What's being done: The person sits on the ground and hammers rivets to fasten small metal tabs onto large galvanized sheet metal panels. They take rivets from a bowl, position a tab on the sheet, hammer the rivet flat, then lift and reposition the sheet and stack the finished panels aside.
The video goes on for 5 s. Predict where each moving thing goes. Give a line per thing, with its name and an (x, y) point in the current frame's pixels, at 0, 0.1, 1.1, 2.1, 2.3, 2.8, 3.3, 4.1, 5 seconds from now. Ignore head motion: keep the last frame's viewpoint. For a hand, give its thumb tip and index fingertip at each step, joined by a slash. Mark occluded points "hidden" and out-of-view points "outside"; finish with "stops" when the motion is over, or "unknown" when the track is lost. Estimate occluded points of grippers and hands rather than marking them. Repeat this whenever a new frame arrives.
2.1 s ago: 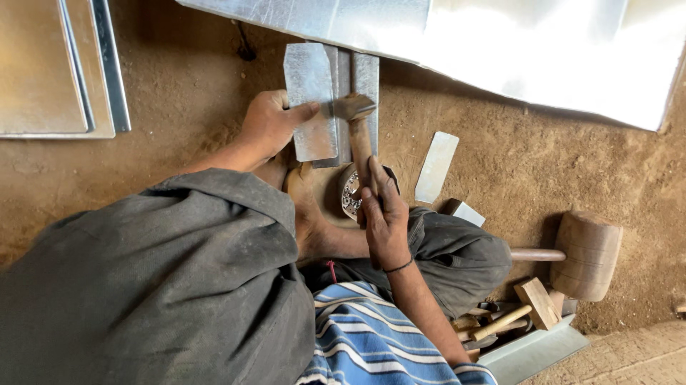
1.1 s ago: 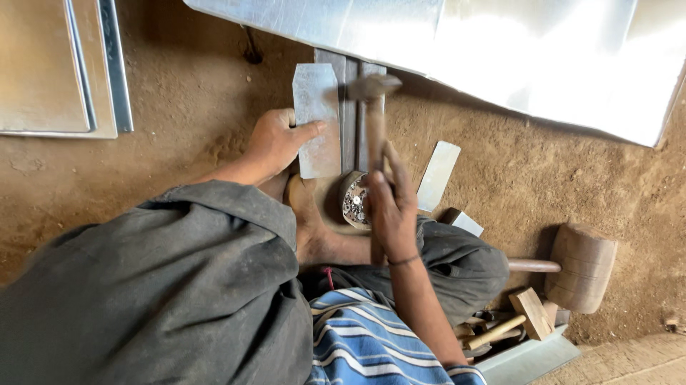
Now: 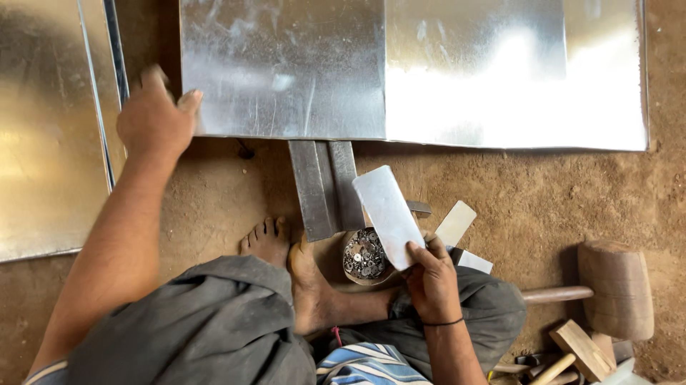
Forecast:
small metal tab with clipped corners: (389, 217) (384, 215) (329, 205) (329, 201) (327, 201) (328, 199) (328, 201) (330, 201) (343, 205)
large creased galvanized sheet: (407, 64) (411, 66) (417, 118) (422, 135) stops
left hand: (200, 94)/(161, 77) (197, 103)/(185, 124) (216, 199)/(196, 222) (280, 207)/(310, 186) (278, 206)/(309, 186) (279, 208)/(309, 185) (280, 212)/(309, 185) (284, 208)/(311, 187) (313, 194)/(316, 188)
right hand: (412, 246)/(416, 234) (400, 243)/(405, 232) (342, 238)/(350, 212) (340, 231)/(348, 202) (340, 229)/(348, 200) (338, 228)/(346, 200) (336, 229)/(345, 201) (369, 237)/(369, 240) (368, 227)/(367, 226)

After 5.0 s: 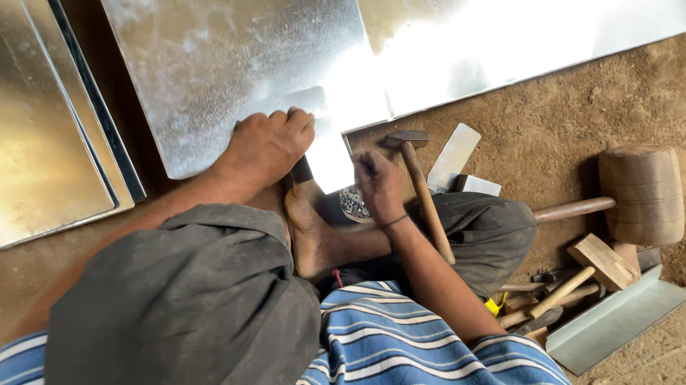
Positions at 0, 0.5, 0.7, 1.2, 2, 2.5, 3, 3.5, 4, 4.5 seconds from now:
steel hammer with wooden handle: (422, 190) (422, 190) (422, 190) (419, 174) (347, 115) (343, 124) (339, 127) (339, 127) (573, 48) (375, 155)
small metal tab with clipped corners: (324, 142) (354, 106) (350, 113) (321, 146) stops
large creased galvanized sheet: (397, 37) (408, 30) (407, 37) (390, 39) (383, 13) stops
short dark steel punch: hidden hidden hidden hidden hidden hidden (257, 143) (282, 68) (301, 79) (306, 83)
left hand: (292, 135)/(294, 128) (299, 96)/(299, 81) (304, 99)/(300, 89) (294, 140)/(304, 121) (292, 148)/(304, 127) (293, 147)/(305, 127) (273, 156)/(271, 115) (296, 71)/(297, 70) (319, 84)/(311, 74) (321, 85)/(311, 76)
right hand: (361, 166)/(360, 164) (314, 89)/(325, 83) (315, 89)/(329, 85) (412, 181)/(416, 149) (347, 136)/(353, 94) (346, 144)/(349, 103) (340, 146)/(341, 106) (341, 145)/(343, 105) (522, 100)/(528, 78) (376, 179)/(378, 187)

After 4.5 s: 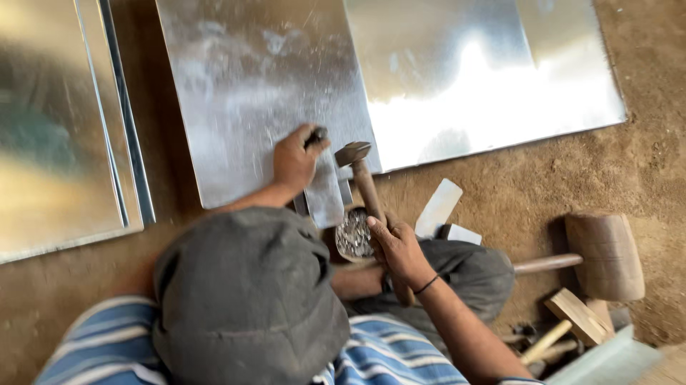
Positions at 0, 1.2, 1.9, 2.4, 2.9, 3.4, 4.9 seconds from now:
steel hammer with wooden handle: (371, 200) (558, 220) (426, 195) (369, 184) (427, 183) (388, 170) (403, 233)
short dark steel punch: (315, 137) (308, 194) (309, 197) (308, 196) (319, 134) stops
left hand: (327, 140)/(320, 132) (321, 196)/(314, 180) (321, 200)/(315, 182) (323, 199)/(316, 180) (335, 143)/(330, 137) (332, 139)/(329, 132) (324, 143)/(308, 138)
right hand: (370, 221)/(371, 229) (677, 264)/(595, 249) (376, 189)/(376, 201) (363, 198)/(367, 215) (429, 222)/(409, 221) (400, 205)/(397, 224) (381, 244)/(389, 237)

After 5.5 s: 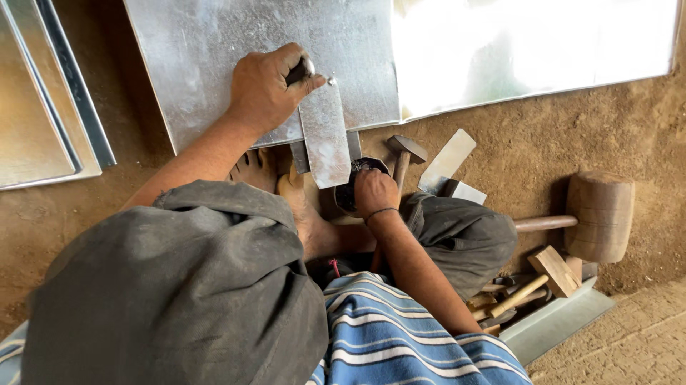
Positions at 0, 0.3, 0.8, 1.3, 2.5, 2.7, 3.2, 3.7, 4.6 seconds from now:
steel hammer with wooden handle: (396, 190) (396, 190) (396, 190) (396, 190) (395, 193) (406, 192) (377, 128) (341, 122) hidden
large creased galvanized sheet: (413, 45) (413, 45) (413, 45) (422, 38) (420, 42) (419, 37) outside stops
short dark steel punch: (301, 71) (267, 86) hidden hidden hidden hidden hidden hidden (300, 69)
left hand: (324, 81)/(302, 71) (297, 96)/(288, 66) (268, 126)/(304, 108) (285, 135)/(315, 122) (279, 148)/(314, 130) (273, 143)/(315, 127) (272, 136)/(313, 124) (273, 137)/(315, 127) (310, 80)/(310, 66)
right hand: (361, 176)/(364, 177) (361, 169)/(364, 170) (384, 197)/(385, 192) (371, 190)/(372, 184) (388, 190)/(409, 161) (401, 184)/(418, 156) (377, 169)/(393, 125) (346, 154)/(359, 110) (412, 177)/(405, 174)

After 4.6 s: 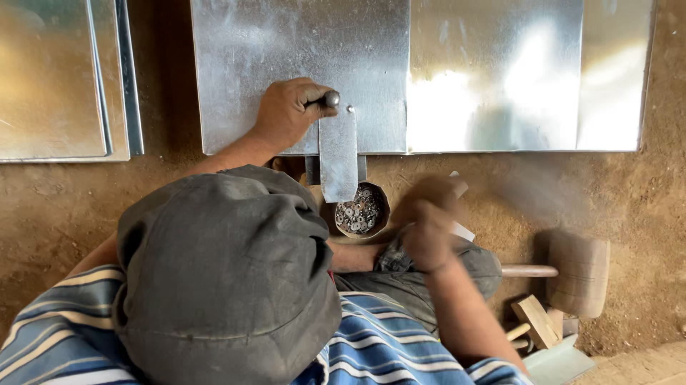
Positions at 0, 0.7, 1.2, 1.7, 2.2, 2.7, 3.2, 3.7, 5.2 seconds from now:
steel hammer with wooden handle: hidden hidden (628, 292) (649, 241) (617, 206) (616, 181) (429, 166) (374, 161) (407, 209)
short dark steel punch: (326, 99) (287, 71) (291, 72) (293, 71) (294, 67) (324, 91) (322, 93) (316, 109) (307, 83)
left hand: (332, 110)/(334, 99) (303, 75)/(293, 67) (305, 78)/(295, 66) (308, 76)/(298, 66) (309, 74)/(299, 68) (333, 105)/(328, 90) (332, 106)/(329, 93) (331, 112)/(330, 95) (326, 91)/(311, 82)
right hand: (413, 196)/(408, 194) (375, 181)/(370, 188) (663, 305)/(573, 277) (683, 292)/(600, 262) (497, 225)/(447, 213) (514, 207)/(464, 208) (421, 195)/(406, 205) (379, 196)/(378, 216) (398, 243)/(397, 251)

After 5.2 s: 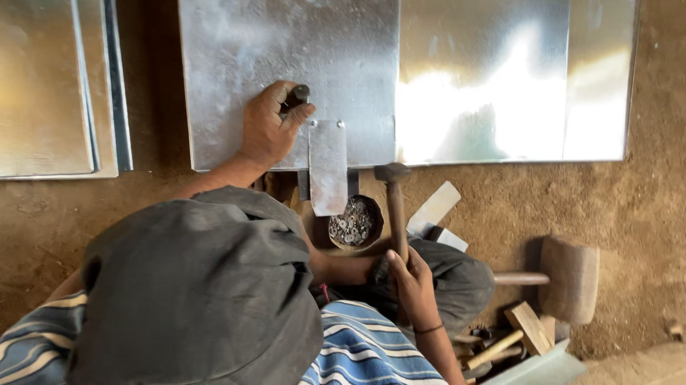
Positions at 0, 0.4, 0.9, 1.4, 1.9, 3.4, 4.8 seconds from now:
steel hammer with wooden handle: (398, 219) (393, 236) (385, 239) (385, 239) (385, 239) (425, 211) (369, 209)
small metal tab with clipped corners: (328, 167) (328, 167) (328, 167) (328, 172) (335, 168) (326, 107) (326, 107)
short dark steel punch: (296, 97) (310, 120) (325, 152) (339, 183) (352, 212) stops
left hand: (315, 105)/(300, 96) (331, 140)/(331, 126) (310, 217)/(337, 161) (307, 198)/(324, 152) (331, 179)/(317, 144) (373, 88)/(375, 35) (324, 30)/(331, 3)
right hand: (389, 253)/(389, 261) (381, 245)/(402, 226) (360, 217)/(375, 206) (357, 200)/(350, 160) (345, 170)/(334, 153) (409, 223)/(397, 226) (367, 233)/(378, 238)

